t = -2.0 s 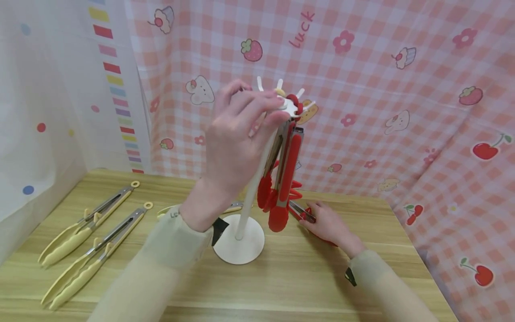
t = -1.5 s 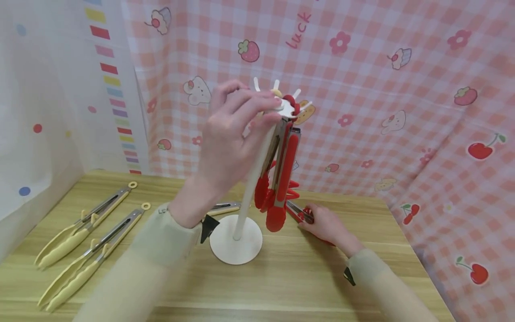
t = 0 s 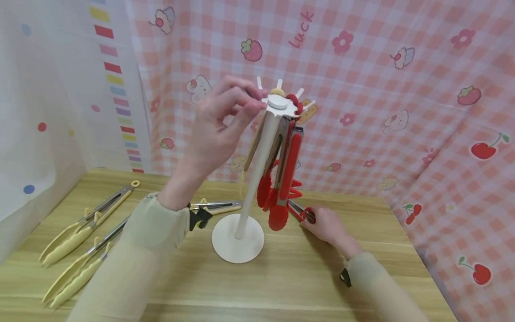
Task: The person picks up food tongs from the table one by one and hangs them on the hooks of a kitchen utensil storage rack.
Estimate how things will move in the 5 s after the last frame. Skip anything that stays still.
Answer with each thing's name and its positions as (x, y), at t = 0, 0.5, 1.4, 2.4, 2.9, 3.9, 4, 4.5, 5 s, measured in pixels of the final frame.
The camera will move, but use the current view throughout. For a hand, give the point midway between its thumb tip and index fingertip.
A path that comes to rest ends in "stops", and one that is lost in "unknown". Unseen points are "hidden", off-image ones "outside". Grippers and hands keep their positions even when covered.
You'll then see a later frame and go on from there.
red silicone-tipped tongs: (303, 214) (305, 211) (315, 194) (322, 180) (325, 176) (336, 173) (335, 174) (332, 177) (326, 181)
right hand: (301, 217) (301, 213) (310, 199) (319, 189) (321, 186) (329, 190) (329, 193) (325, 198) (321, 201)

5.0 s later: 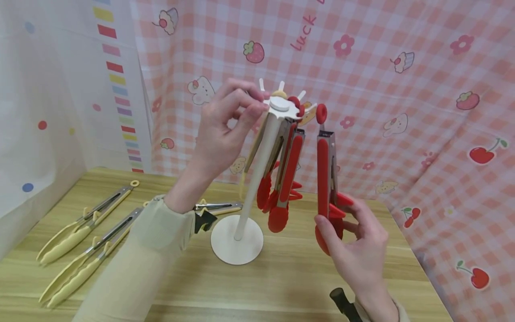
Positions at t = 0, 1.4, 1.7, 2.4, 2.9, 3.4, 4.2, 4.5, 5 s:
red silicone-tipped tongs: (326, 182) (312, 184) (312, 185) (302, 191) (295, 192) (290, 192) (286, 189) stops
right hand: (321, 203) (309, 204) (308, 204) (298, 208) (290, 208) (284, 208) (280, 204) stops

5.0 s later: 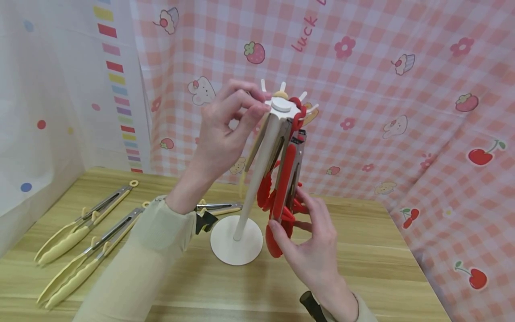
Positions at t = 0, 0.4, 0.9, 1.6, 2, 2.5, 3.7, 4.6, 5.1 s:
left hand: (264, 113) (265, 114) (265, 114) (266, 114) (265, 115) (265, 114) (223, 121) (206, 160) (208, 175)
right hand: (279, 202) (279, 200) (280, 199) (278, 199) (278, 198) (278, 198) (295, 178) (306, 134) (299, 112)

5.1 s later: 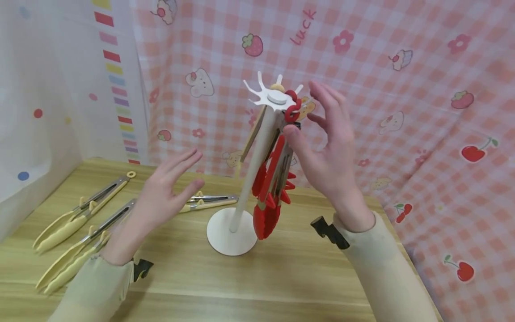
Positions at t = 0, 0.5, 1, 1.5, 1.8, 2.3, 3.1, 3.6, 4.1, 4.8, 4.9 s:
yellow silicone-tipped tongs: (198, 203) (198, 203) (198, 203) (198, 203) (198, 203) (198, 203) (205, 200) (205, 199) (200, 190) (191, 173) (189, 172)
left hand: (204, 168) (205, 176) (208, 184) (211, 191) (212, 193) (211, 198) (207, 200) (206, 201) (202, 189) (191, 174) (191, 173)
right hand: (294, 106) (285, 95) (290, 96) stops

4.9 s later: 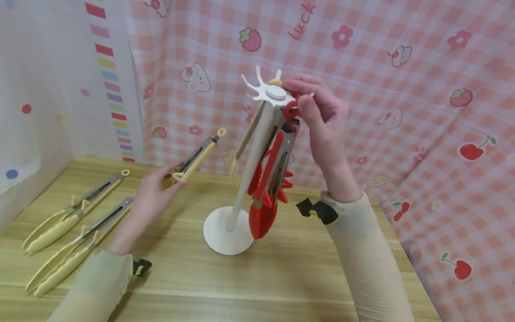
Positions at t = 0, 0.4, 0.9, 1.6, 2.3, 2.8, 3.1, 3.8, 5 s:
yellow silicone-tipped tongs: (183, 169) (183, 158) (187, 152) (195, 151) (205, 143) (210, 136) (214, 135) stops
left hand: (187, 171) (185, 162) (187, 159) (197, 160) (207, 150) (211, 143) (215, 143) (220, 140) (218, 139)

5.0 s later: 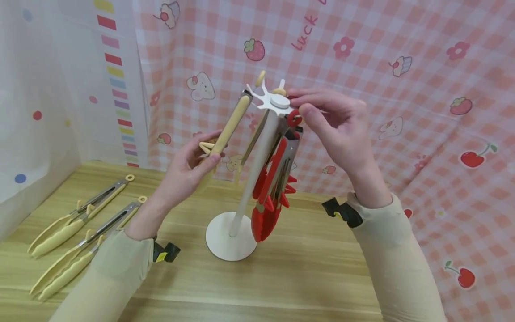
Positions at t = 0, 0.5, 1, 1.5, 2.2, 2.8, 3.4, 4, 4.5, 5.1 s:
yellow silicone-tipped tongs: (223, 140) (224, 140) (225, 140) (226, 141) (226, 139) (227, 140) (226, 139) (226, 142) (230, 146) (237, 150)
left hand: (222, 145) (224, 146) (225, 147) (225, 146) (225, 147) (225, 146) (222, 147) (221, 150) (227, 153) (234, 160)

